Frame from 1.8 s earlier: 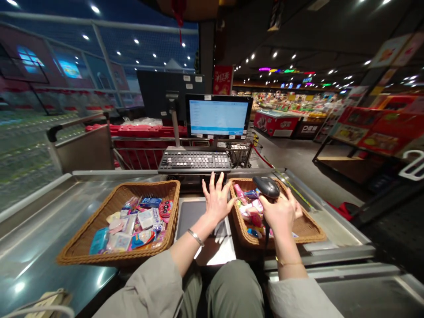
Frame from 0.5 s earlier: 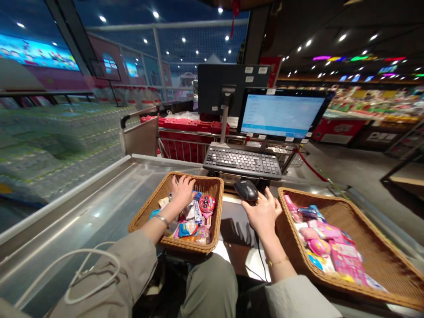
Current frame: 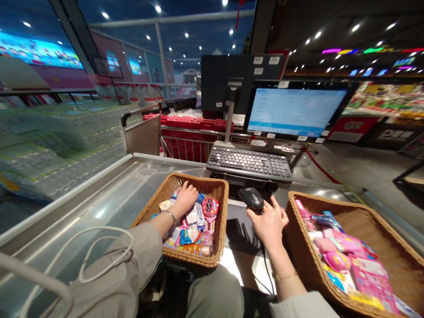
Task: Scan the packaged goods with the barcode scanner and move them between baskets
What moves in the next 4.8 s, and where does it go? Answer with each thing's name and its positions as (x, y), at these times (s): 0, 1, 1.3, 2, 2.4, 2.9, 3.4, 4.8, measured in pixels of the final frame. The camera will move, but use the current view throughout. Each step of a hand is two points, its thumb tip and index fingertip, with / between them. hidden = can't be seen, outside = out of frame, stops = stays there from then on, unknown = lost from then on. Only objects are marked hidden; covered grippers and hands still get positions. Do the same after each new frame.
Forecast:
long blue candy pack: (199, 198) (203, 207) (204, 207) (205, 206) (203, 205) (212, 191) (234, 191) (247, 193)
left hand: (195, 196)/(197, 196) (198, 205)/(203, 204) (208, 208)/(210, 208) (198, 206)/(200, 201) (197, 209)/(194, 205) (202, 190)/(207, 186) (220, 189)/(225, 183) (229, 190)/(234, 183)
right hand: (250, 206)/(252, 206) (251, 208)/(252, 206) (251, 208)/(253, 207) (251, 209)/(253, 207) (253, 210)/(254, 208) (253, 210)/(254, 210) (256, 212)/(257, 210) (255, 217)/(255, 214)

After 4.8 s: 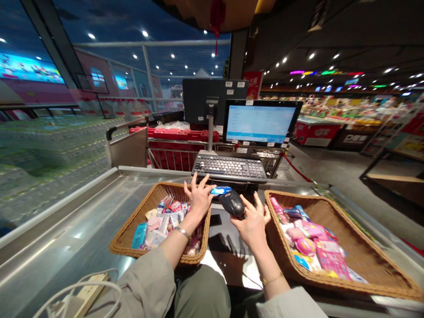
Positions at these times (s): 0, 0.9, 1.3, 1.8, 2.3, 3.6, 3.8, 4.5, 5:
black handheld barcode scanner: (232, 202) (238, 201) (256, 200) (291, 204) (333, 213) (342, 218) (325, 211) (247, 196) (232, 200)
long blue candy pack: (221, 191) (221, 190) (233, 190) (263, 195) (297, 205) (312, 225) stops
left hand: (212, 193)/(215, 187) (212, 192)/(216, 186) (222, 193)/(226, 186) (252, 197)/(255, 190) (279, 207)/(284, 200) (301, 221)/(295, 200) (286, 216)/(281, 195) (212, 206)/(210, 188) (186, 216)/(192, 201)
right hand: (234, 214)/(234, 212) (240, 212)/(241, 209) (256, 211)/(259, 204) (285, 213)/(289, 215) (326, 221)/(335, 218) (334, 227)/(342, 226) (319, 219)/(323, 220) (245, 206)/(249, 206) (230, 209)/(234, 207)

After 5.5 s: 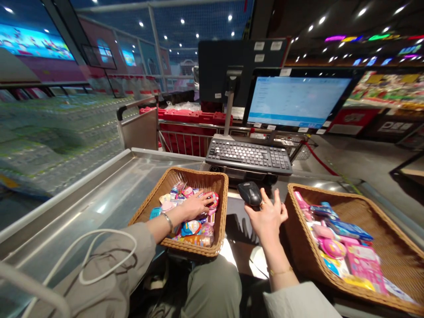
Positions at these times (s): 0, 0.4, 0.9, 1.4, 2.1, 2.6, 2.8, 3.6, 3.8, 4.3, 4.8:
black handheld barcode scanner: (250, 193) (251, 193) (251, 194) (251, 194) (252, 195) (254, 196) (254, 195) (255, 196) (256, 198) (259, 197) (260, 198)
long white candy pack with blue end: hidden hidden (198, 195) (206, 203) (206, 197) (207, 196) (209, 189) (217, 176) (225, 174) (242, 177) (248, 178)
left hand: (202, 212)/(207, 214) (206, 204)/(208, 205) (189, 189)/(186, 184) (201, 203)/(197, 198) (198, 204)/(198, 196) (199, 201)/(197, 199) (201, 197)/(200, 196) (209, 180)/(211, 175) (216, 179)/(218, 173) (233, 180)/(236, 175) (238, 180)/(241, 175)
right hand: (249, 202)/(252, 201) (249, 203)/(252, 202) (251, 204)/(254, 202) (250, 203)/(253, 202) (251, 205)/(254, 204) (253, 206)/(255, 204) (253, 206)/(256, 205) (254, 208)/(256, 207) (256, 208)/(257, 207) (259, 208)/(261, 206) (260, 209)/(261, 208)

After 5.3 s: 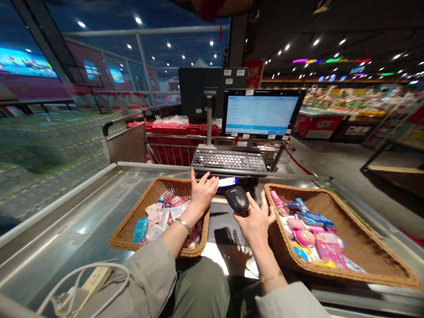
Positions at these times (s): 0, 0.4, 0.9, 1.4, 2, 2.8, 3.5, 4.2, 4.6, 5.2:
black handheld barcode scanner: (237, 199) (237, 200) (245, 197) (263, 196) (300, 199) (352, 211) (319, 201) (247, 192) (229, 193) (222, 196)
long white candy pack with blue end: (227, 182) (228, 181) (233, 181) (248, 181) (281, 183) (318, 200) (297, 213) stops
left hand: (218, 185)/(222, 180) (219, 184)/(223, 179) (223, 184)/(227, 179) (238, 185)/(241, 180) (268, 188)/(270, 183) (303, 201)/(302, 199) (285, 201)/(285, 182) (225, 198)/(223, 181) (197, 200)/(199, 186) (187, 215)/(186, 199)
right hand: (238, 209)/(239, 207) (238, 210)/(238, 208) (245, 208)/(248, 201) (263, 206)/(269, 196) (294, 207)/(303, 204) (344, 218)/(351, 218) (314, 208)/(321, 208) (249, 203)/(250, 197) (230, 203)/(232, 198) (224, 205)/(226, 205)

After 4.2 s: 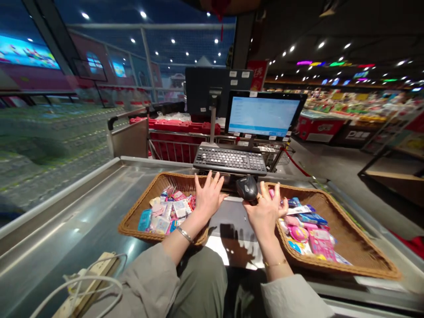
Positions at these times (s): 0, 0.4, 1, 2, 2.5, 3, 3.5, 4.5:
black handheld barcode scanner: (247, 188) (230, 189) (223, 191) (227, 195) (228, 195) (225, 195) stops
white packet with red edge: (182, 208) hidden hidden (186, 206) (191, 191) (199, 187) (205, 183) (211, 180)
left hand: (227, 194)/(225, 177) (200, 195)/(201, 182) (189, 209)/(188, 194) (186, 217)/(183, 204) (190, 200)/(191, 183) (195, 193)/(199, 178) (197, 185)/(205, 175) (204, 184)/(212, 174)
right hand: (248, 198)/(250, 193) (231, 198)/(232, 194) (224, 200)/(226, 200) (228, 204)/(229, 203) (229, 204)/(230, 203) (227, 205)/(227, 200) (226, 204)/(226, 198) (225, 203)/(226, 196)

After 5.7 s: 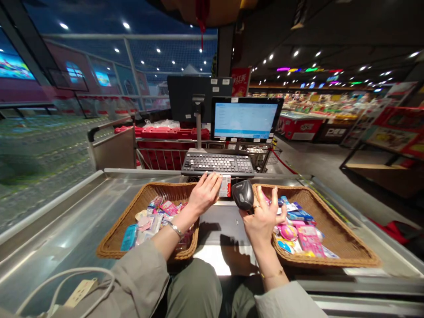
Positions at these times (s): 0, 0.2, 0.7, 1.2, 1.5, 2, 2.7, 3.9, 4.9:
black handheld barcode scanner: (243, 194) (252, 193) (279, 196) (312, 201) (324, 205) (319, 206) (270, 196) (225, 199) (225, 200)
white packet with red edge: (225, 186) (232, 186) (255, 185) (282, 193) (288, 202) (296, 236) stops
left hand: (218, 193)/(224, 177) (226, 193)/(231, 176) (248, 194)/(253, 173) (274, 202)/(278, 183) (282, 211)/(285, 191) (286, 218)/(284, 191) (237, 214)/(234, 187) (190, 218)/(193, 201) (185, 212)/(189, 211)
right hand: (247, 205)/(249, 193) (250, 203)/(257, 195) (273, 204)/(283, 200) (304, 209)/(315, 207) (317, 212)/(326, 210) (312, 213)/(320, 212) (268, 204)/(273, 202) (227, 208)/(229, 204) (227, 209)/(229, 206)

